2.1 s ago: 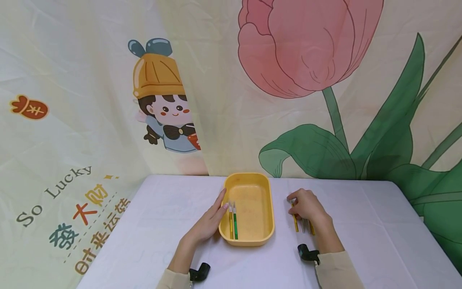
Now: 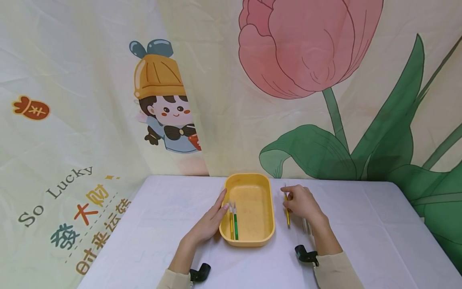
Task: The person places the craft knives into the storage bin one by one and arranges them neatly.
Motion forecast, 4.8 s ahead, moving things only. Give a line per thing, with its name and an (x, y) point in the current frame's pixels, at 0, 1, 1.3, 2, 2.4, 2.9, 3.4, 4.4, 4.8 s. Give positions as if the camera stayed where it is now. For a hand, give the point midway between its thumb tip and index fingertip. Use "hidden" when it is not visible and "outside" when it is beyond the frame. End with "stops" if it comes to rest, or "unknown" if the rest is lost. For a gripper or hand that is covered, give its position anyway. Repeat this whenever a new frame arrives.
gold craft knife: (287, 206) (277, 198) (274, 197) (266, 198) (261, 199) (255, 200) (252, 202) (245, 208) (244, 209)
right hand: (269, 195) (260, 188) (258, 187) (249, 188) (244, 189) (238, 192) (235, 193) (228, 198) (226, 200)

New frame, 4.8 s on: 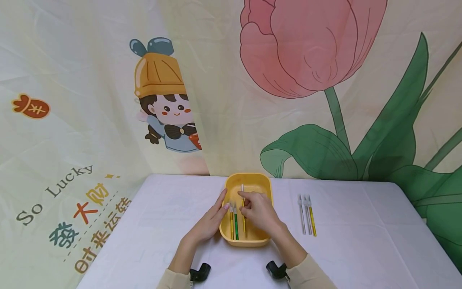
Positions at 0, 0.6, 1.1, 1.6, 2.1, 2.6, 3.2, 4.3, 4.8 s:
gold craft knife: (244, 209) (243, 211) (242, 216) (241, 220) stops
right hand: (227, 199) (227, 201) (225, 205) (224, 211) (223, 214) (223, 214) (224, 214) (227, 205) (233, 199)

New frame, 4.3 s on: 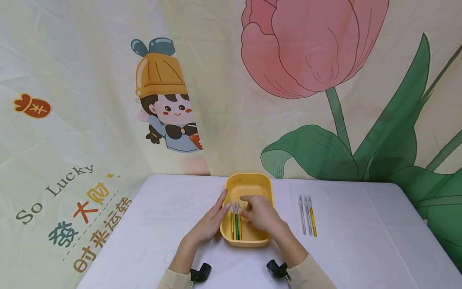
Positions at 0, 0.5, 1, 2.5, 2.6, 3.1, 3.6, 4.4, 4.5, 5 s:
right hand: (228, 205) (234, 199) (240, 194) (263, 185) (264, 185) (270, 184) (273, 185) (280, 188) (281, 188) (283, 193)

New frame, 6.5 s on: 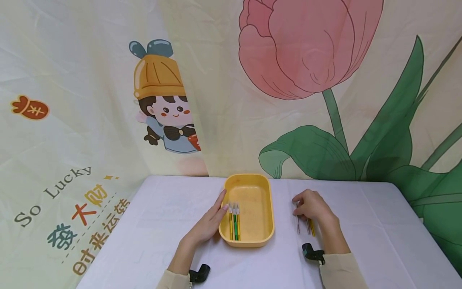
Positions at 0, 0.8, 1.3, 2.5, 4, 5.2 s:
silver craft knife: (298, 215) (296, 216) (297, 215) (288, 205) (272, 201) (257, 205)
right hand: (280, 206) (276, 207) (277, 206) (270, 192) (255, 190) (239, 197)

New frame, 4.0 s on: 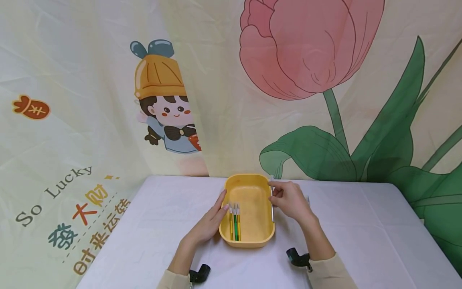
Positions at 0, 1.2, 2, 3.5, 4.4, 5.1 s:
silver craft knife: (272, 201) (257, 206) (246, 213) (242, 221) stops
right hand: (256, 190) (240, 197) (230, 203) (226, 209) (225, 215) (225, 216)

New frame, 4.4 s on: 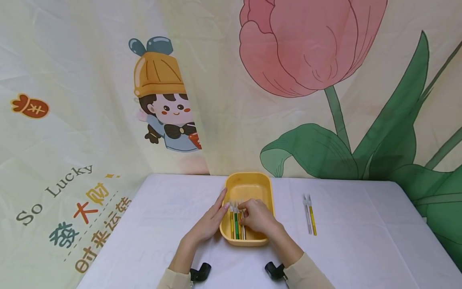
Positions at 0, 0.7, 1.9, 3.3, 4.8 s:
right hand: (226, 213) (226, 215) (227, 212) (240, 192) (262, 185)

